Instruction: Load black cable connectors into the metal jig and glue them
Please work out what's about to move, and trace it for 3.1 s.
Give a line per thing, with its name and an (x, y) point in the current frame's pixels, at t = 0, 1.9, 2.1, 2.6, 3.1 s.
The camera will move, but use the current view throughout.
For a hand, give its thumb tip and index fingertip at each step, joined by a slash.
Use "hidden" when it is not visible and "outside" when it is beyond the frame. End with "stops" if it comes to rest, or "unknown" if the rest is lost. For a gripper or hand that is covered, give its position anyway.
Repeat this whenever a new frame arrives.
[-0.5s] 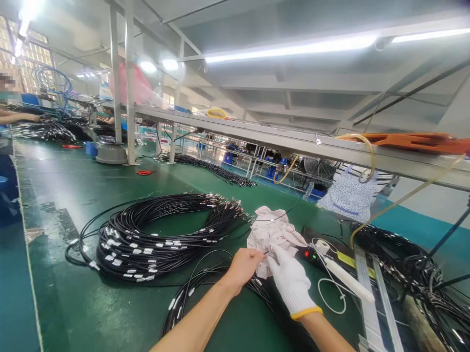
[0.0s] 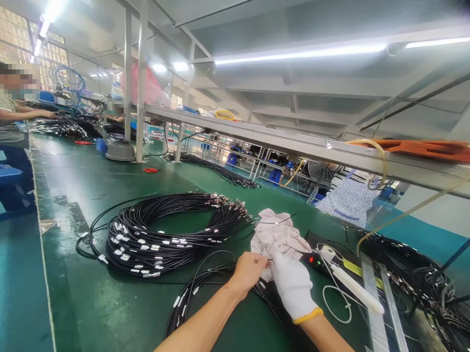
single black cable: (269, 260) (268, 264) (264, 253) (287, 228) (333, 79)
left hand: (272, 256)/(268, 264) (272, 258)/(267, 267) (269, 249)/(266, 262) (306, 191)/(301, 204) unknown
right hand: (281, 261)/(277, 262) (276, 267)/(284, 268) (292, 284)/(298, 281) outside outside

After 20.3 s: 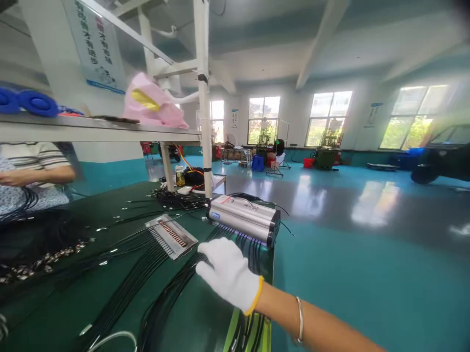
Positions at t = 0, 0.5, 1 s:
flat metal jig loaded with cable connectors: (171, 236) (171, 236) (166, 246)
right hand: (201, 259)/(197, 250) (223, 253)/(217, 249) (189, 261)/(190, 253)

